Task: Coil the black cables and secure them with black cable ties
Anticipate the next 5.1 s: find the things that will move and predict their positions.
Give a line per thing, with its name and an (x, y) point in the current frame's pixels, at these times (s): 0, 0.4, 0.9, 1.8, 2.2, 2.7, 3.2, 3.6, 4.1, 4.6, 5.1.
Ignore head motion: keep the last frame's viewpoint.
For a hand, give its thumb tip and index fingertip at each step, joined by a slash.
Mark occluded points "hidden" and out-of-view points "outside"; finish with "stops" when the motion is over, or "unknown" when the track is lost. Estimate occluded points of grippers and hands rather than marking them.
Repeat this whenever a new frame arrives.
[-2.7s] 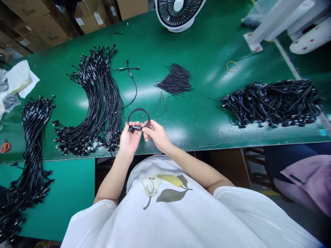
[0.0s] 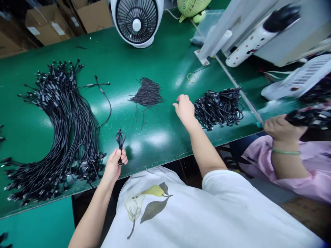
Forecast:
black cable: (121, 145) (129, 144) (125, 149) (137, 141) (131, 138) (126, 136) (125, 141) (125, 151) (131, 138) (184, 110) hidden
black cable tie: (175, 114) (155, 129) (122, 155) hidden hidden hidden hidden hidden hidden hidden hidden
left hand: (124, 148)/(125, 153) (130, 149)/(132, 143) (124, 154)/(126, 150) (130, 151)/(135, 150) (129, 147)/(133, 147) (128, 154)/(135, 156) (119, 150)/(126, 150) (117, 157)/(123, 145) (142, 159)/(129, 137) (124, 153)/(127, 143) (86, 154)/(84, 148)
right hand: (174, 103)/(175, 100) (161, 124)/(162, 124) (132, 151)/(131, 151) (131, 152)/(133, 151) (131, 143)/(131, 148) (126, 139)/(129, 138) (130, 138)/(132, 137) (130, 148)/(131, 148) (134, 145)/(129, 138) (187, 117)/(186, 113) (212, 106)/(219, 93)

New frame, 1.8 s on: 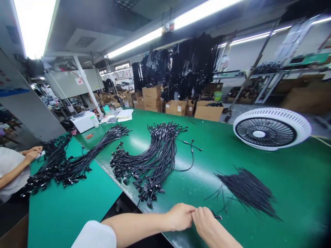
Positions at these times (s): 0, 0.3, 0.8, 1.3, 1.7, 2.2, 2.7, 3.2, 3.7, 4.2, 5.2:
black cable: (213, 216) (207, 206) (205, 198) (204, 201) (198, 208) (212, 205) outside hidden hidden hidden hidden
black cable: hidden hidden hidden hidden hidden hidden hidden hidden hidden (156, 162) (158, 146)
left hand: (193, 217)/(201, 224) (196, 212)/(203, 217) (194, 215)/(204, 227) (196, 200)/(200, 209) (195, 203)/(199, 202) (216, 240)/(209, 203) (192, 210)/(198, 205) (157, 175)/(156, 171) (161, 173)/(162, 171) (141, 168)/(143, 171) (111, 157)/(108, 163)
right hand: (202, 217)/(201, 221) (205, 210)/(200, 215) (205, 200)/(203, 204) (211, 203)/(209, 206) (205, 212)/(202, 215) (213, 214)/(208, 203) outside outside (183, 182)/(182, 169) (169, 156)/(171, 159) (211, 148)/(210, 148)

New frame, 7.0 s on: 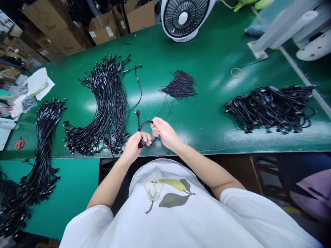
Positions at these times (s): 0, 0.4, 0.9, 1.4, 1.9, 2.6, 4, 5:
black cable: (145, 129) (147, 139) (162, 144) (165, 141) (163, 130) (164, 129) (163, 125) (154, 129)
left hand: (140, 131)/(145, 140) (147, 138)/(149, 151) (159, 147)/(161, 153) (163, 141)/(168, 147) (168, 137)/(166, 143) (168, 135)/(166, 140) (159, 134)/(159, 139) (154, 137)/(156, 139)
right hand: (151, 118)/(152, 126) (149, 126)/(148, 130) (151, 125)/(151, 127) (172, 100)/(163, 115) (167, 122)/(159, 123) (162, 124)/(164, 136) (159, 138)/(157, 136) (154, 125)/(156, 131)

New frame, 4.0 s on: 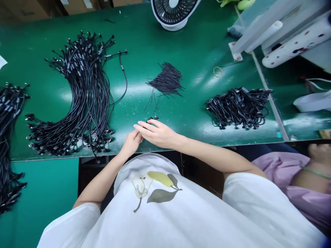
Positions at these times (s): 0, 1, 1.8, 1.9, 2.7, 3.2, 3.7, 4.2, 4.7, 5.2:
black cable: (150, 121) (140, 126) (138, 122) (138, 122) (139, 130) (150, 127) (164, 126) hidden hidden hidden
black cable: hidden hidden hidden hidden hidden hidden hidden hidden (106, 98) (96, 91)
left hand: (146, 131)/(145, 135) (140, 135)/(142, 137) (138, 135)/(143, 128) (137, 134)/(141, 127) (138, 133)/(143, 130) (146, 135)/(147, 130) (153, 129)/(154, 131) (96, 114)/(97, 111) (95, 142)/(98, 141) (81, 144)/(86, 150)
right hand: (145, 135)/(143, 133) (141, 121)/(143, 127) (139, 127)/(144, 132) (141, 124)/(144, 126) (150, 123)/(144, 114) (155, 118)/(148, 115) (170, 115)/(161, 121) (238, 86)/(242, 81) (114, 63)/(112, 65) (142, 81)/(145, 83)

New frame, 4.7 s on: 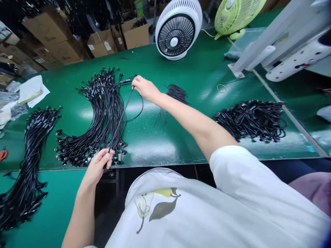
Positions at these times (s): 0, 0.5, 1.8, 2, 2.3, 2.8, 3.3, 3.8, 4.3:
black cable: (123, 116) (117, 111) (143, 141) (137, 137) (139, 142) (143, 137) (143, 143) (141, 137) (143, 137)
left hand: (112, 153)/(115, 153) (101, 155)/(104, 160) (131, 149)/(136, 153) (120, 146)/(128, 148) (123, 152)/(128, 154) (143, 144)/(144, 147) (133, 136)/(137, 145) (132, 136)/(136, 142) (140, 140)/(143, 145)
right hand: (130, 90)/(128, 91) (153, 102)/(155, 103) (166, 126)/(163, 124) (176, 124)/(172, 124) (179, 119)/(176, 119) (146, 149)/(147, 150) (149, 131)/(148, 139) (151, 129)/(146, 133) (150, 121)/(148, 131)

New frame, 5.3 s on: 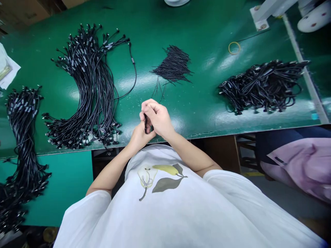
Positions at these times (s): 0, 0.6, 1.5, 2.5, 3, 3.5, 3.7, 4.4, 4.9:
black cable: (147, 124) (155, 122) (155, 131) (151, 116) (153, 123) (155, 129) (150, 122) (151, 116) (145, 128)
left hand: (157, 131)/(151, 125) (157, 121)/(157, 131) (156, 128)/(154, 135) (153, 119)/(154, 117) (151, 128)/(147, 134) (159, 131)/(154, 133) unknown

